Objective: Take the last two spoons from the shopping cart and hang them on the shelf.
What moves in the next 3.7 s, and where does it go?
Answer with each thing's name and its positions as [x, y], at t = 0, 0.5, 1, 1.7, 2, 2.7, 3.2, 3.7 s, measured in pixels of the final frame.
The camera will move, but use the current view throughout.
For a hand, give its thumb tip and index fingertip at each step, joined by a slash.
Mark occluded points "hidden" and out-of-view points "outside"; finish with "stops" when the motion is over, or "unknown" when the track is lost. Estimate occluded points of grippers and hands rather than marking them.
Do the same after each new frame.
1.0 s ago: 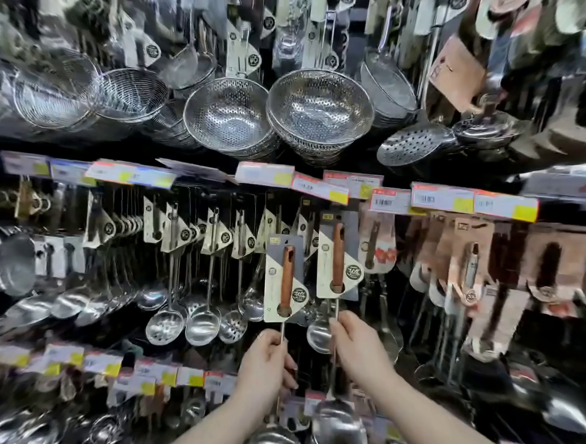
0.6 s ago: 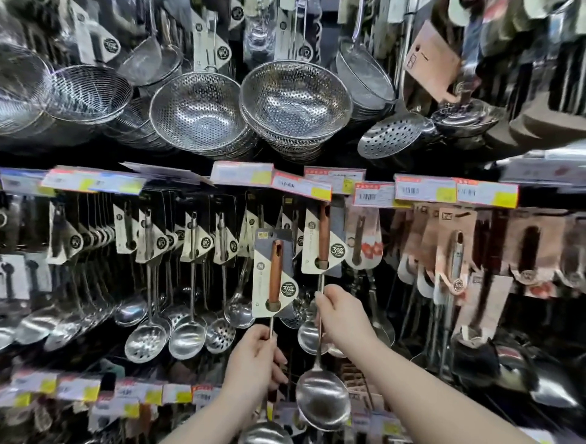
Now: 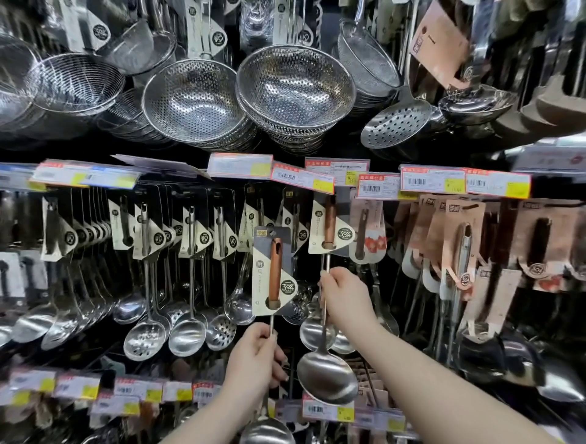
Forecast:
steel ladle with wooden handle and card label: [327, 297] [325, 277] [326, 275] hidden hidden hidden hidden hidden
steel ladle with wooden handle and card label: [271, 336] [275, 318] [292, 308] [332, 302] [330, 297] [335, 294] [328, 285] [325, 277]
left hand: [273, 335]/[279, 337] [277, 319]/[283, 325] [292, 315]/[299, 314] [334, 310]/[343, 315] [331, 305]/[341, 309] [337, 299]/[350, 308] [330, 292]/[335, 300] [324, 284]/[329, 293]
right hand: [325, 270]/[330, 291] [323, 263]/[326, 277] [323, 258]/[324, 266] [329, 253]/[328, 253] [327, 246]/[326, 248] [332, 244]/[331, 250] [326, 245]/[330, 253] [322, 266]/[324, 270]

